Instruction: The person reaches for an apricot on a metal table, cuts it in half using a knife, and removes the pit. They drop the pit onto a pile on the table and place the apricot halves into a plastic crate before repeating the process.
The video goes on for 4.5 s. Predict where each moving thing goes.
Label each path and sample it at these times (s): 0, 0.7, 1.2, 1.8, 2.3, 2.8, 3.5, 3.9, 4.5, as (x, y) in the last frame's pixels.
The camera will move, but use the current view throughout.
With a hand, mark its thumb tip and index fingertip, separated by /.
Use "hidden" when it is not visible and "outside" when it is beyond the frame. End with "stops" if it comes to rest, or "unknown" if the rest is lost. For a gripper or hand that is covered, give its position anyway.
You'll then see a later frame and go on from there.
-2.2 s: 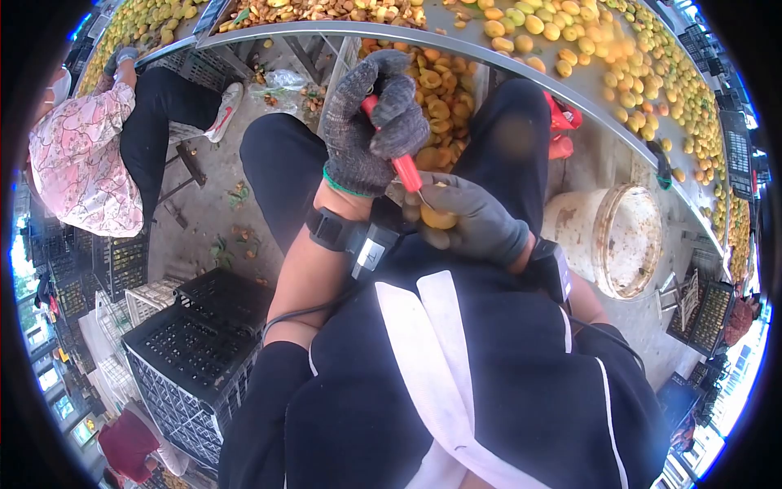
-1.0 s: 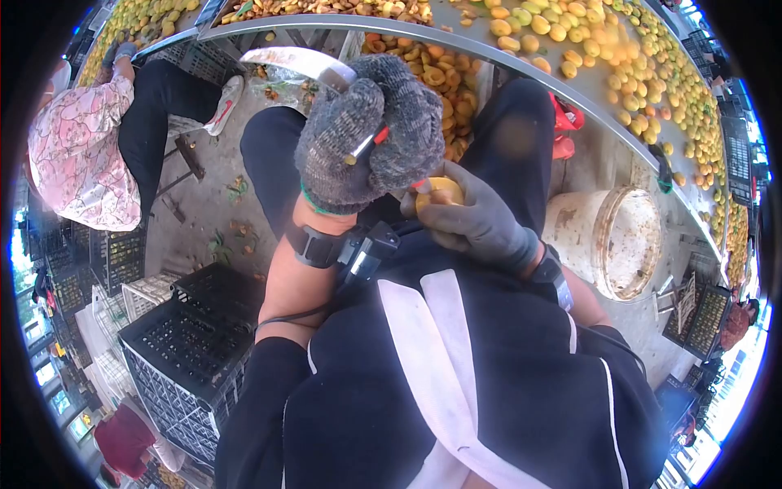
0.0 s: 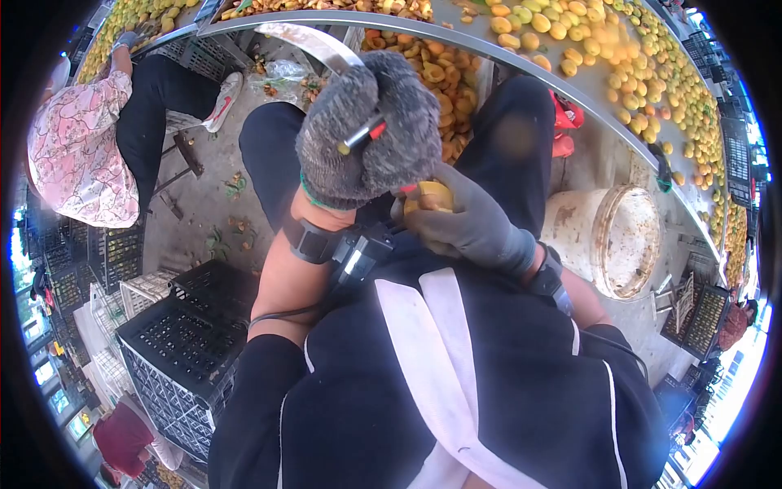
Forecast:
curved knife and red-handled pitting tool: (364, 112) (364, 117) (370, 130) (377, 121) (390, 118) (385, 120) (373, 48) (269, 66) (357, 164)
apricot half: (429, 200) (424, 205) (432, 213) (433, 209) (442, 196) (439, 193) (432, 147) outside hidden
left hand: (336, 88)/(407, 98) (317, 63)/(362, 117) (328, 67)/(361, 93) (342, 59)/(364, 74) (351, 59)/(376, 71) (350, 68)/(371, 77) outside/(347, 10) (201, 44)/(233, 41) (359, 105)/(365, 122)
right hand: (408, 216)/(401, 191) (407, 229)/(394, 194) (415, 231)/(400, 194) (418, 215)/(400, 186) (420, 203)/(418, 176) (417, 206)/(421, 173) (436, 138)/(415, 121) outside (430, 97)/(415, 93)

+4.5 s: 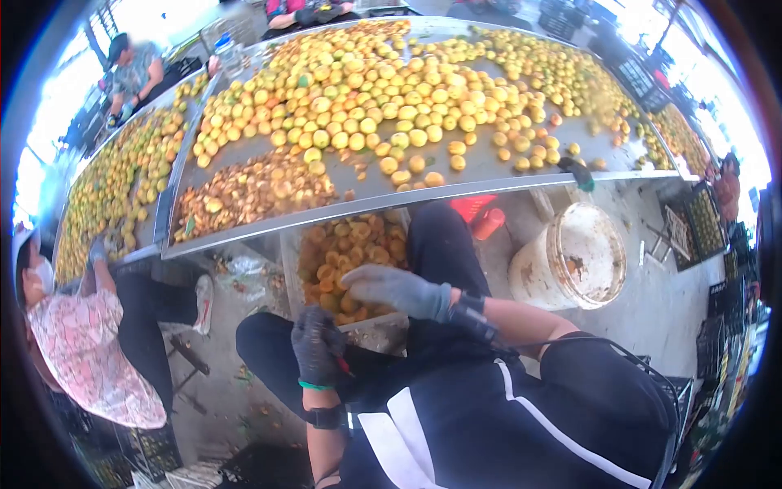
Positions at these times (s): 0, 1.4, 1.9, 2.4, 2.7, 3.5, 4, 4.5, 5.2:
curved knife and red-handled pitting tool: (332, 352) (370, 281) (361, 262) (360, 160) (365, 160) (366, 163) (362, 169) (361, 174) (365, 166)
loose dark glove with green cuff: (577, 172) (577, 172) (577, 172) (539, 155) (560, 155) (568, 178) stops
left hand: (314, 310)/(323, 320) (372, 283)/(378, 277) (364, 263)/(367, 259) (370, 162)/(361, 153) (376, 165)/(368, 156) (377, 167)/(370, 155) (376, 170)/(364, 162) (376, 177)/(363, 165) (377, 167)/(372, 154)
right hand: (357, 284)/(347, 281) (484, 143)/(484, 130) (517, 132)/(524, 133) (547, 141)/(547, 132) (562, 140)/(567, 139) (585, 150)/(589, 147) (526, 92)/(532, 90) (510, 108)/(509, 96) (500, 100)/(499, 86)

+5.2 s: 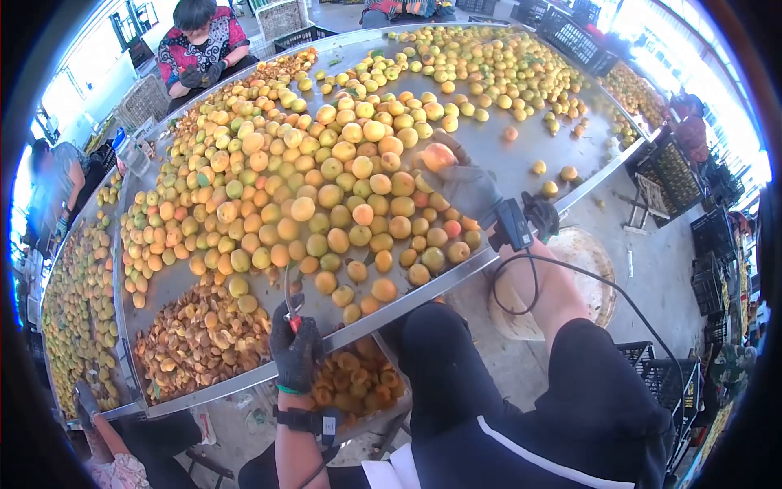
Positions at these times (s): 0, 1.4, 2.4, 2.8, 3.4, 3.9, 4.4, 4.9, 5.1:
curved knife and red-handled pitting tool: (295, 320) (491, 362) (508, 363) (311, 464) (294, 486) outside outside (558, 404) (602, 388)
whole red-blushed apricot: (437, 159) (545, 307) (614, 311) (588, 256) (237, 446) (164, 460) (328, 444) (640, 338) (643, 339)
left hand: (309, 320)/(298, 298) (498, 362)/(501, 335) (516, 368)/(516, 354) (296, 466)/(318, 450) (281, 487)/(290, 474) outside/(291, 488) outside/(298, 480) (558, 416)/(569, 385) (599, 399)/(611, 373)
right hand: (445, 165)/(440, 140) (547, 329)/(549, 290) (626, 322)/(617, 286) (574, 278)/(603, 229) (308, 450)/(205, 437) (198, 478)/(145, 443) (362, 445)/(291, 426) (652, 343)/(637, 328) (643, 357)/(643, 316)

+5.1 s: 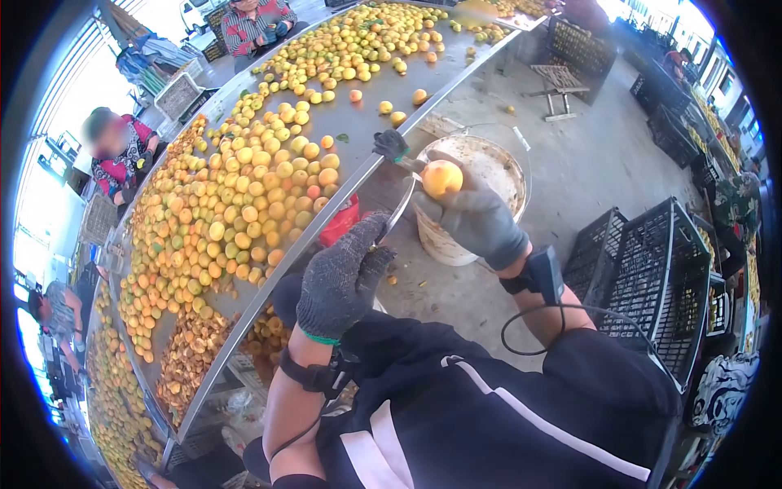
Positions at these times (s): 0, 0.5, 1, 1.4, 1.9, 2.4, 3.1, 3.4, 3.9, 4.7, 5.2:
curved knife and red-handled pitting tool: (378, 240) (452, 228) (448, 229) (375, 251) (235, 423) (271, 447) (271, 442) (270, 441) (273, 445) (233, 447) (247, 434)
whole red-blushed apricot: (441, 178) (477, 187) (468, 191) (415, 216) (225, 253) (149, 293) (154, 321) (155, 332) (164, 353) (207, 366) (226, 405)
left hand: (388, 253)/(379, 222) (455, 246)/(451, 216) (444, 238)/(450, 213) (385, 264)/(371, 233) (235, 421)/(238, 406) (254, 448)/(261, 435) (258, 443)/(266, 432) (260, 442)/(266, 429) (257, 444)/(262, 430) (232, 447)/(228, 429) (260, 438)/(232, 422)
right hand: (452, 195)/(430, 158) (491, 209)/(462, 166) (489, 211)/(462, 184) (431, 226)/(408, 213) (245, 277)/(215, 245) (161, 292)/(139, 280) (151, 312)/(156, 322) (153, 323)/(160, 339) (175, 349)/(151, 349) (223, 381)/(188, 356) (236, 408)/(215, 399)

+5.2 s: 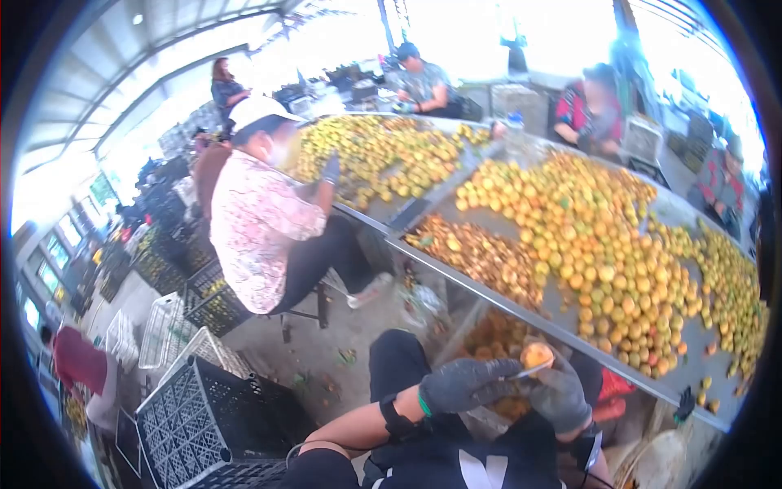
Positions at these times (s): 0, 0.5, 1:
curved knife and red-handled pitting tool: (507, 378) (526, 385) (510, 404)
whole red-blushed apricot: (536, 357) (559, 364) (549, 402)
left hand: (505, 391)/(518, 363) (519, 399)/(535, 372) (512, 413)/(522, 401)
right hand: (544, 373)/(533, 341) (555, 380)/(551, 348) (548, 414)/(545, 381)

